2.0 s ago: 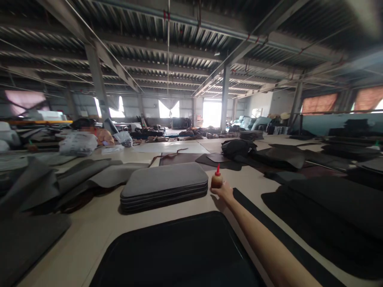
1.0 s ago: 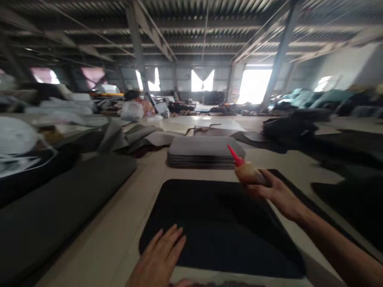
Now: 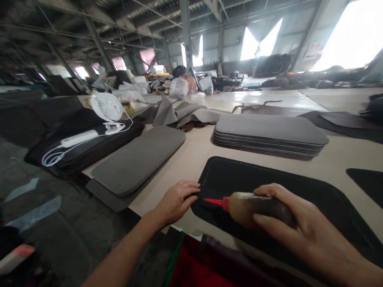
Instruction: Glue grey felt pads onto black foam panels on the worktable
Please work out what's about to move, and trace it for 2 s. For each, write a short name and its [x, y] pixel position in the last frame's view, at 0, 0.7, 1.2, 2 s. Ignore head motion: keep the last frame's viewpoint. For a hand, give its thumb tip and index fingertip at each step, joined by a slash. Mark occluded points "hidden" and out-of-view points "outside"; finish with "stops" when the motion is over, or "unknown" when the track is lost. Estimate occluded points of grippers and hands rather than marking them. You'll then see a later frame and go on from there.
glue bottle with red nozzle: [251, 210] [226, 204] [219, 200] [217, 198]
right hand: [257, 211]/[255, 202] [234, 204]/[229, 200] [228, 200]/[226, 199] [229, 197]/[224, 193]

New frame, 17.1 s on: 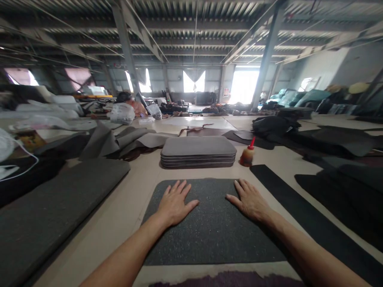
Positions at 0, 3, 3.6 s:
grey felt pad: [211, 222] [194, 101] [198, 144]
left hand: [196, 202]/[189, 186] [145, 114]/[148, 118] [165, 153]/[172, 150]
right hand: [226, 196]/[234, 182] [243, 103]/[241, 109] [233, 153]/[223, 149]

